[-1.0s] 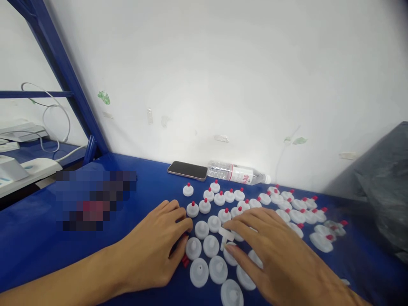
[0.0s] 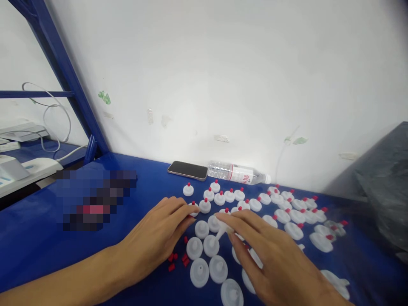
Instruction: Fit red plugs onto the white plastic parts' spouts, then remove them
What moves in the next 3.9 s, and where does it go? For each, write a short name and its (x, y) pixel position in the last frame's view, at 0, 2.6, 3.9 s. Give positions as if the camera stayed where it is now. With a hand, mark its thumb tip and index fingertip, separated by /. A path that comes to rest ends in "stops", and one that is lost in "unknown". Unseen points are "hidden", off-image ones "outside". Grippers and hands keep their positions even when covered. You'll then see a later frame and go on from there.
white plastic spouted cap: (226, 225) (225, 236) hidden
white plastic spouted cap: (214, 224) (214, 224) (214, 244)
right hand: (238, 234)/(215, 218) (229, 231)/(227, 233) (225, 253)/(204, 253)

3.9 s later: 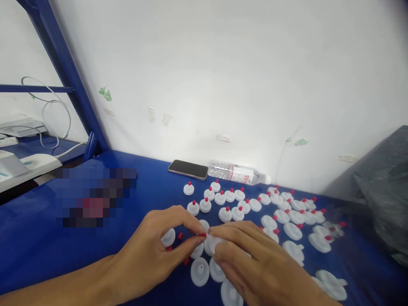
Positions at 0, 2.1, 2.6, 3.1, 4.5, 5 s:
white plastic spouted cap: (215, 243) (212, 232) (210, 246) (208, 234) (208, 221) hidden
small red plug: (203, 235) hidden hidden hidden (211, 215) hidden
right hand: (226, 253)/(206, 252) (218, 241)/(211, 237) (213, 274)/(202, 234) (222, 248)/(194, 249) (223, 232)/(204, 221) (205, 251)/(196, 228)

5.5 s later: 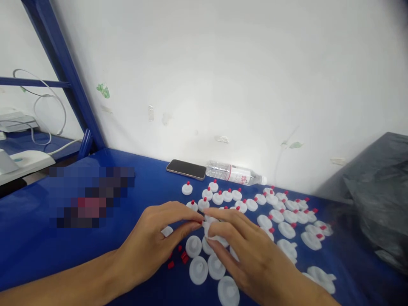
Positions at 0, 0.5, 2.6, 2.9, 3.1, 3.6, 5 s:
white plastic spouted cap: (212, 229) (213, 231) (219, 234) (219, 233) (219, 234) (218, 235) (182, 192)
small red plug: hidden (196, 225) hidden hidden hidden (204, 231) hidden
right hand: (218, 236)/(205, 239) (224, 243)/(208, 252) (217, 237)/(208, 221) (216, 237)/(208, 221) (216, 236)/(208, 221) (215, 239)/(207, 223) (229, 228)/(215, 225)

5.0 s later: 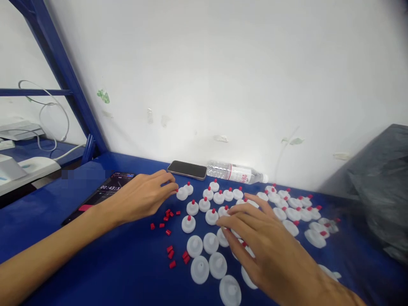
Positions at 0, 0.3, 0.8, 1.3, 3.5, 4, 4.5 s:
white plastic spouted cap: (182, 193) (178, 200) stops
white plastic spouted cap: (210, 243) (210, 243) (214, 228) (220, 237) (164, 193) (166, 196) (165, 196)
small red plug: hidden hidden hidden (199, 232) hidden hidden (165, 189)
left hand: (171, 190)/(175, 192) (176, 197)/(183, 195) (177, 211)/(180, 216) (195, 232)/(199, 234) (160, 185)/(149, 200) (165, 182)/(154, 197) (172, 264)/(174, 262)
right hand: (229, 227)/(215, 224) (214, 245)/(214, 239) (223, 232)/(212, 231) (212, 242)/(213, 232) unknown

